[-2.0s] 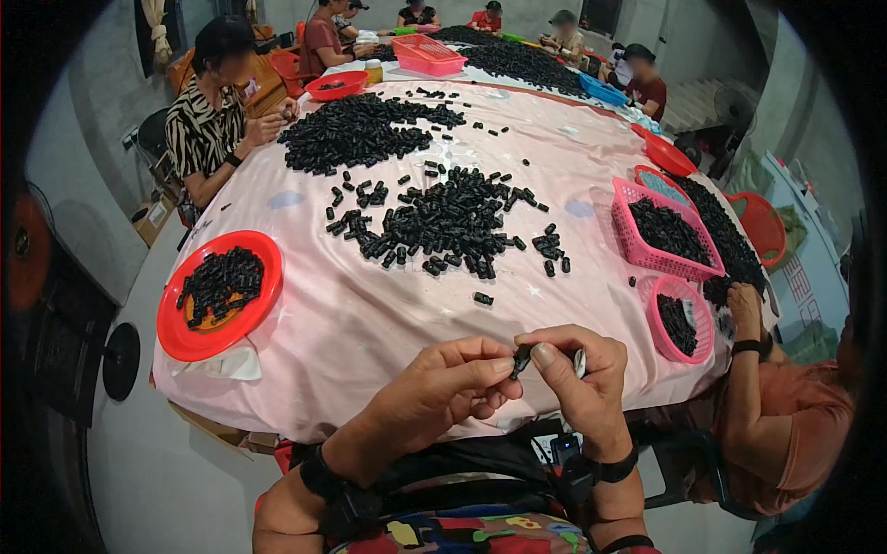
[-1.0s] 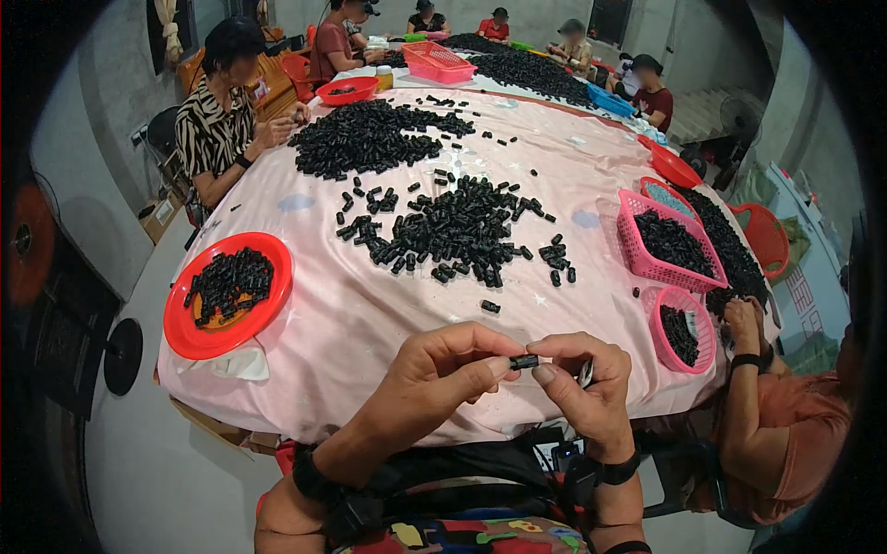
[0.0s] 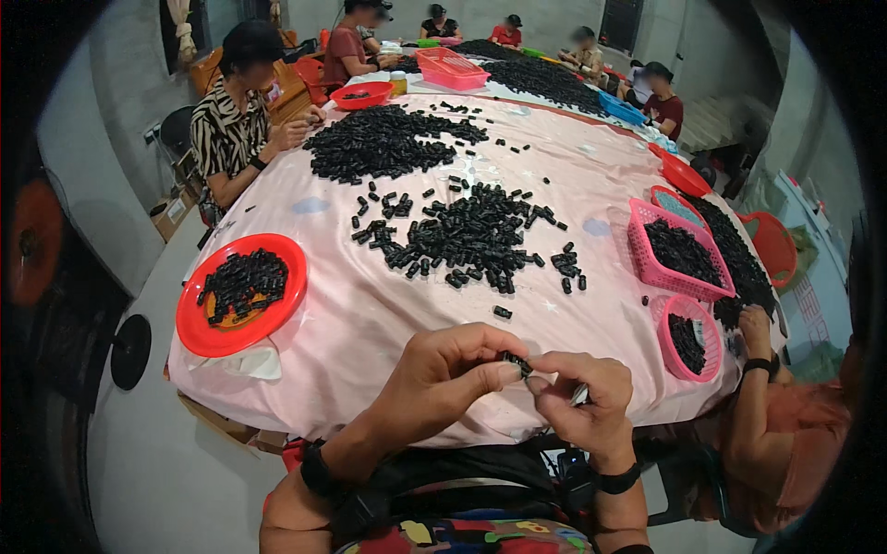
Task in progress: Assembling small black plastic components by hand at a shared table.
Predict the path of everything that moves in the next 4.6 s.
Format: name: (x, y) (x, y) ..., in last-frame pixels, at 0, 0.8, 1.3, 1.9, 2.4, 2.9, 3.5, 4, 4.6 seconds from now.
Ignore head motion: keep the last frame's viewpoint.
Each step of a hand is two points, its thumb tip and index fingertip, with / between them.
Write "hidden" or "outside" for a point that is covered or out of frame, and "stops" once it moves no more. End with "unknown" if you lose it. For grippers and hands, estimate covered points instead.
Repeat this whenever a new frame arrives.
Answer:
small black plastic component: hidden hidden hidden hidden hidden hidden (516, 349) (519, 365) (525, 372)
small metal trimming blade: (579, 395) (552, 319) (521, 252) (509, 305) (482, 391) (513, 299) (564, 365) (575, 373) (588, 370)
bunch of black plastic components: (470, 247) (470, 247) (476, 251) (461, 289) (451, 294) stops
left hand: (512, 372)/(522, 349) (278, 241)/(262, 226) (470, 246)/(457, 220) (443, 375)/(419, 299) (396, 386)/(371, 321) (402, 318)/(402, 305) (506, 339)/(533, 329) (510, 352)/(532, 344) (519, 362)/(532, 357)
right hand: (535, 388)/(536, 359) (548, 330)/(556, 324) (522, 259)/(531, 253) (509, 316)/(518, 296) (472, 407)/(482, 381) (510, 309)/(509, 310) (514, 388)/(538, 363) (526, 384)/(533, 345) (536, 372)/(537, 356)

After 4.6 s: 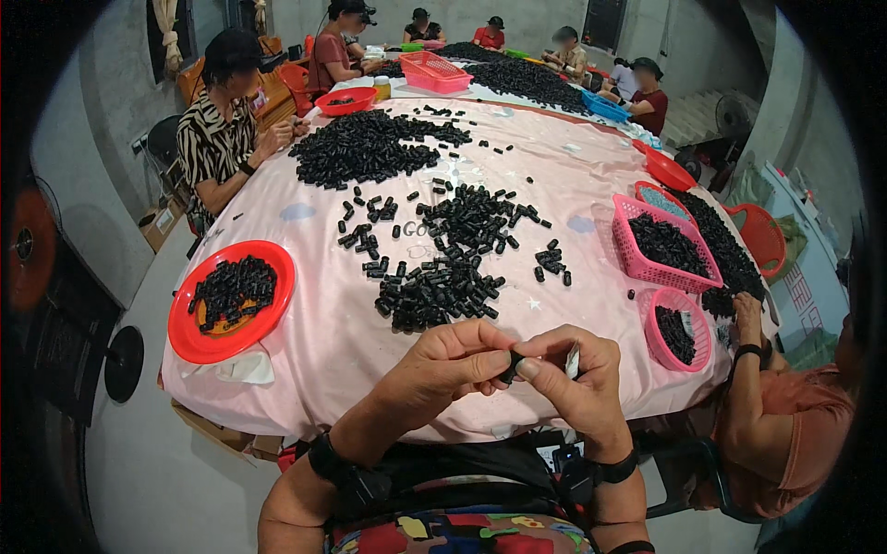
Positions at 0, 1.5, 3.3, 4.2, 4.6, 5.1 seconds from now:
small metal trimming blade: (572, 363) (578, 363) (537, 365) (535, 366) (537, 365) (544, 368)
right hand: (521, 367)/(521, 350) (532, 371)/(531, 349) (495, 397)/(547, 371) stops

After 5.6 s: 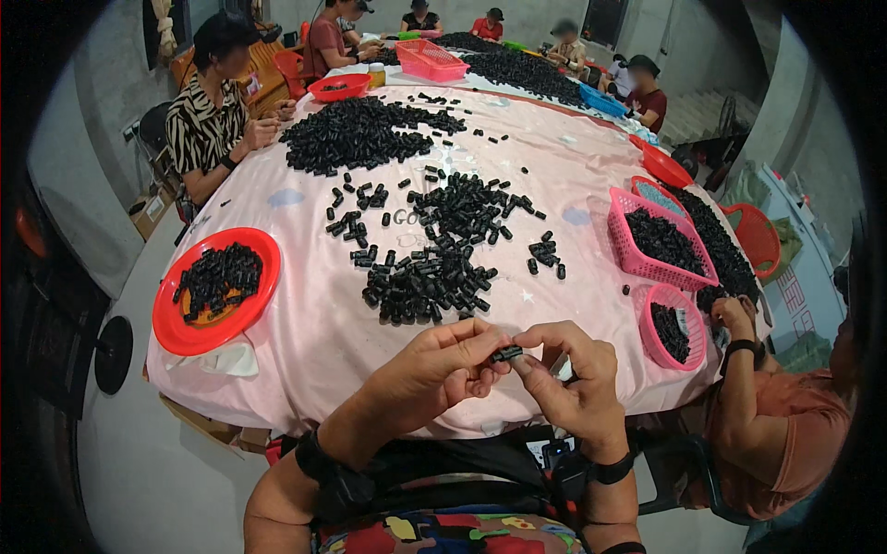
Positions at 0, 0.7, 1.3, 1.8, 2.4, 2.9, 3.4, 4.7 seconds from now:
small black plastic component: (506, 355) (506, 348) (502, 338) (509, 353) (510, 357) (509, 358) (510, 360) (542, 342)
small metal trimming blade: (561, 368) (558, 372) (537, 397) (536, 359) (533, 357) (531, 358) (530, 360) (579, 361)
left hand: (493, 343)/(510, 339) (493, 343)/(513, 338) (488, 337)/(510, 333) (497, 347)/(518, 342) (499, 351)/(518, 350) (500, 353)/(520, 351) (500, 354)/(518, 354) outside
right hand: (520, 366)/(524, 342) (503, 371)/(525, 349) (509, 372)/(513, 341) (486, 384)/(536, 363) (484, 387)/(539, 365) (483, 388)/(543, 366) (485, 388)/(544, 368) (522, 358)/(543, 323)

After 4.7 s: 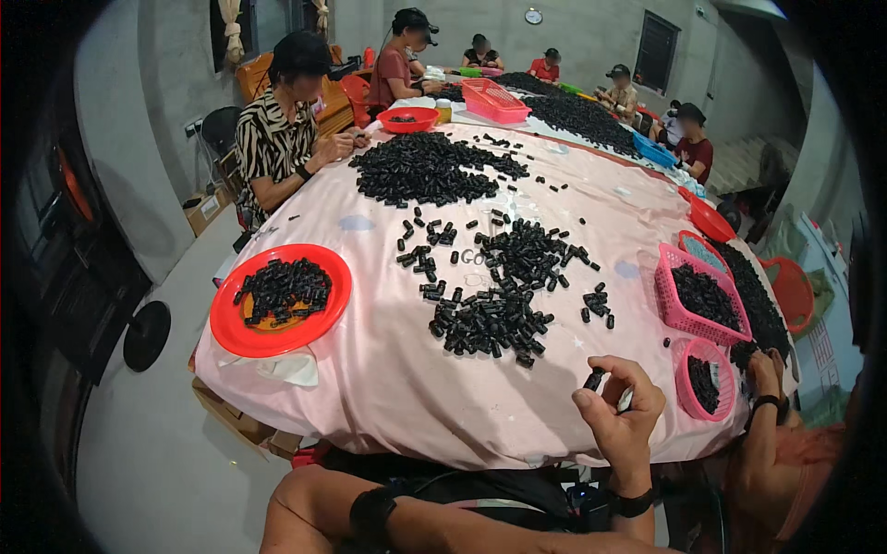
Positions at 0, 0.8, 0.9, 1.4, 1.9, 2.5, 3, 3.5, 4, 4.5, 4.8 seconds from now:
small black plastic component: (593, 381) (584, 388) (581, 391) (575, 392) (571, 375) (561, 376) (560, 383) (557, 382) (561, 391) stops
small metal trimming blade: (624, 400) (619, 407) (616, 409) (618, 408) (619, 400) (606, 406) (599, 422) (599, 419) (582, 393) stops
right hand: (575, 394)/(596, 365) (564, 406)/(589, 370) (561, 408)/(585, 371) (577, 399)/(577, 377) (584, 386)/(584, 367) (564, 398)/(576, 382) (560, 411)/(573, 374) (551, 414)/(575, 396) (540, 417)/(581, 396) (539, 420)/(583, 401) (539, 419)/(586, 403)

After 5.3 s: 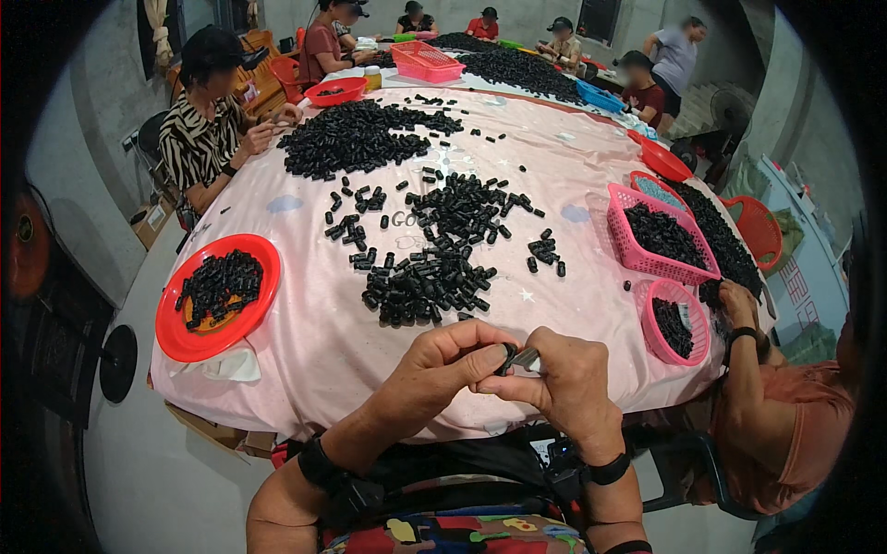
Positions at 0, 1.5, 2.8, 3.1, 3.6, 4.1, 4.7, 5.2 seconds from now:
small metal trimming blade: (527, 359) (556, 364) (552, 390) (547, 399) (549, 366) (533, 354) (528, 361) (558, 363)
left hand: (495, 353)/(515, 350) (502, 351)/(511, 340) (490, 347)/(511, 331) (491, 347)/(511, 331) (491, 350)/(515, 333) (498, 354)/(521, 341) (496, 355)/(519, 342) (499, 349)/(511, 338)
right hand: (483, 388)/(539, 367) (518, 366)/(523, 337) (511, 381)/(514, 344) (508, 377)/(513, 352) (495, 383)/(536, 359) (488, 387)/(534, 357) (485, 389)/(533, 364) (510, 366)/(520, 341)

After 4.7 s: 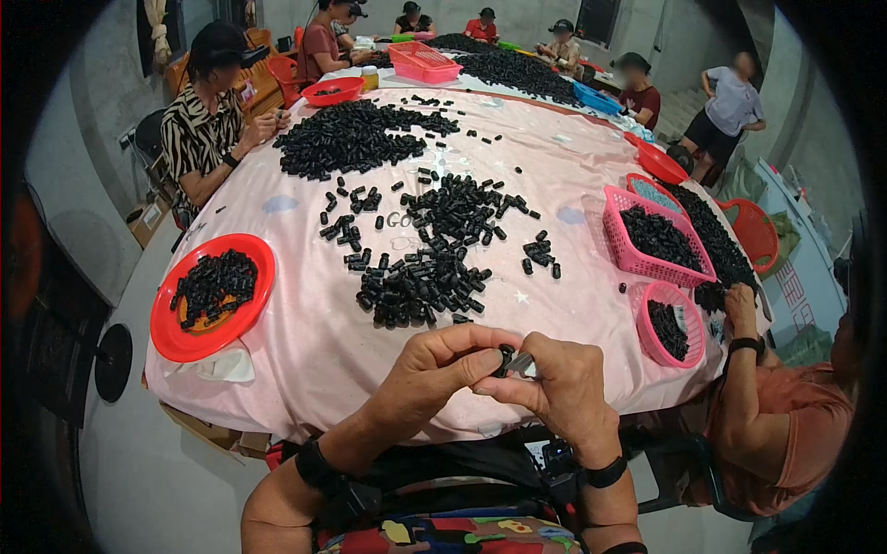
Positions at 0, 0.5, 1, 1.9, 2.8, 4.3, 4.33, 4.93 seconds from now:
small metal trimming blade: (523, 363) (552, 365) (551, 365) (545, 368) (565, 364) (550, 383) (550, 383) (561, 360)
left hand: (491, 357)/(513, 344) (493, 351)/(506, 340) (486, 352)/(494, 339) (496, 360)/(503, 352) (495, 368)/(506, 354) (487, 347)/(505, 334) (487, 348)/(504, 334) (487, 345)/(502, 348)
right hand: (480, 391)/(528, 366) (504, 368)/(514, 343) (510, 360)/(508, 344) (515, 371)/(512, 348) (524, 362)/(526, 343) (503, 376)/(509, 345) (504, 377)/(509, 346) (513, 356)/(516, 338)

